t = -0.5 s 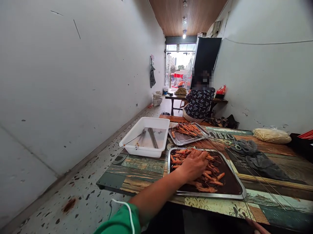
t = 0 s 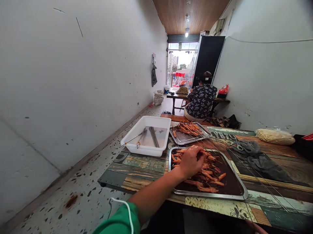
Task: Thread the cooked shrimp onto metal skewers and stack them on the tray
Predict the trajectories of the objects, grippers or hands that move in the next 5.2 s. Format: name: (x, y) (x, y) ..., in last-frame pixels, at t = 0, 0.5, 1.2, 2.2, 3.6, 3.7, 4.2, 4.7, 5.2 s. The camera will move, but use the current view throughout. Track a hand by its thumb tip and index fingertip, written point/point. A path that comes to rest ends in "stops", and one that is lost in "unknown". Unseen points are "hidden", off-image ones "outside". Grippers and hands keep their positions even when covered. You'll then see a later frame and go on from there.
thin metal skewer: hidden (238, 189) (220, 193) (227, 184) (217, 193) (216, 193) (218, 194) (219, 192) (219, 191)
cooked shrimp: (201, 153) (196, 159) (203, 166) (203, 162) (202, 160) (202, 160) (203, 158) (204, 151) (203, 148)
left hand: (203, 155)/(205, 153) (200, 163)/(197, 165) (206, 163)/(208, 162) (201, 155)/(203, 154) (201, 156)/(204, 156) (201, 157)/(205, 157) (203, 156)/(206, 157) (208, 157)/(208, 157) (208, 156)/(208, 156)

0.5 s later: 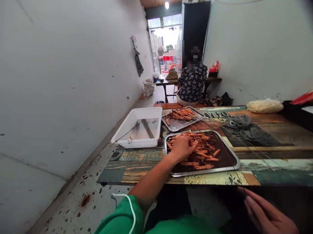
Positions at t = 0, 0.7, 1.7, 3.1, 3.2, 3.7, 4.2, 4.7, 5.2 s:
thin metal skewer: (232, 162) (215, 169) (221, 160) (212, 170) (211, 170) (213, 171) (213, 169) stops
cooked shrimp: (191, 142) (198, 148) (197, 144) (196, 143) (196, 143) (197, 141) (196, 133) stops
left hand: (194, 146)/(192, 148) (200, 145)/(202, 144) (195, 138)/(197, 136) (195, 139)/(198, 139) (195, 139)/(198, 139) (197, 139)/(199, 139) (201, 138)/(201, 138) stops
right hand: (247, 201)/(240, 192) (233, 205)/(224, 194) (246, 198)/(238, 181) (239, 214)/(227, 193) (237, 215)/(226, 193) (240, 216)/(228, 194) (240, 213)/(228, 191) (240, 211)/(229, 190) (242, 209)/(231, 192)

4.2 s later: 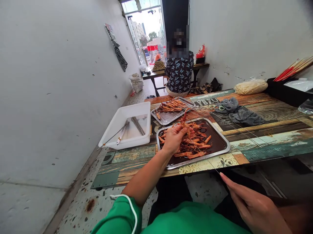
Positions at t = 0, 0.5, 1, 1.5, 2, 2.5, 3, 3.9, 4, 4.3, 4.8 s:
thin metal skewer: (204, 155) (204, 154) (205, 154) (204, 153) (199, 152) (196, 145) (195, 144) (195, 145) (195, 145) (196, 144) (196, 141)
cooked shrimp: (184, 124) (183, 121) (184, 121) (184, 121) (182, 122) (179, 120) (178, 120) (178, 122) (178, 122) (181, 125) (184, 128)
right hand: (230, 191)/(219, 174) (230, 190)/(219, 173) (232, 188)/(221, 174) (231, 190)/(221, 174) (221, 187)/(213, 171) (216, 172)/(209, 161) (215, 172)/(207, 160) (213, 173)/(205, 159) (213, 173)/(205, 159) (212, 166)/(205, 158) (212, 165)/(205, 154)

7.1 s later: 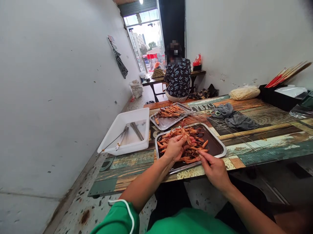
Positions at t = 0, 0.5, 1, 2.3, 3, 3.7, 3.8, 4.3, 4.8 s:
thin metal skewer: (191, 142) (192, 146) (193, 148) (195, 147) (200, 153) (199, 151) (199, 151) (203, 128) (173, 107)
cooked shrimp: (185, 135) (185, 137) (187, 140) (189, 141) (189, 141) (189, 141) (189, 141) (192, 119) (165, 102)
left hand: (189, 136)/(190, 138) (182, 129)/(185, 130) (186, 133)/(187, 136) (187, 134)/(187, 132) (187, 134)/(187, 136) (186, 133)/(187, 136) (185, 132)/(186, 134) (186, 135)/(187, 133) (186, 135)/(186, 133)
right hand: (199, 157)/(195, 152) (198, 155)/(193, 151) (202, 161)/(198, 156) (201, 158)/(198, 154) (216, 173)/(210, 171) (213, 169)/(209, 163) (214, 169)/(209, 164) (219, 141)/(215, 139) (178, 114)/(179, 112)

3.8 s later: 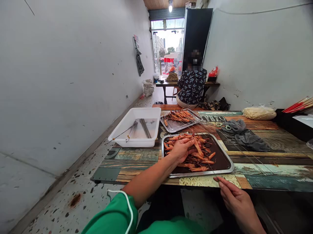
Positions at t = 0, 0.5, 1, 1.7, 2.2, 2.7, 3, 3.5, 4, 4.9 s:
thin metal skewer: (205, 161) (214, 139) (185, 112) (208, 123) (195, 121) (187, 121) (198, 125) (224, 137) (225, 161) (229, 161)
cooked shrimp: (198, 149) (203, 128) (177, 106) hidden hidden hidden hidden (207, 127) (216, 147) (217, 149)
left hand: (196, 139)/(196, 141) (196, 142)/(197, 141) (195, 142)/(196, 140) (196, 143)/(198, 141) (199, 147)/(202, 146) (197, 148)/(202, 147) (197, 148)/(202, 147) (199, 150)/(203, 149) stops
right hand: (219, 184)/(214, 177) (229, 156)/(224, 153) (189, 121)/(190, 118) (221, 133)/(222, 130) (204, 133)/(205, 129) (192, 130)/(193, 127) unknown

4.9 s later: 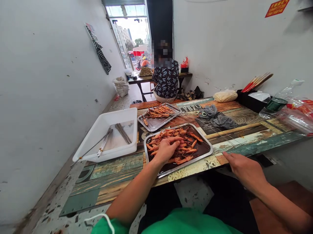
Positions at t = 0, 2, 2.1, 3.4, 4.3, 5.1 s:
thin metal skewer: (208, 144) hidden (182, 107) (173, 114) hidden hidden
cooked shrimp: (196, 137) hidden (161, 104) (157, 110) hidden hidden
thin metal skewer: hidden hidden hidden (211, 129) (223, 132) hidden
left hand: (182, 142)/(184, 139) (179, 141)/(185, 138) (179, 140)/(184, 137) (178, 140)/(183, 138) (175, 137)/(178, 135) (160, 151)/(162, 151)

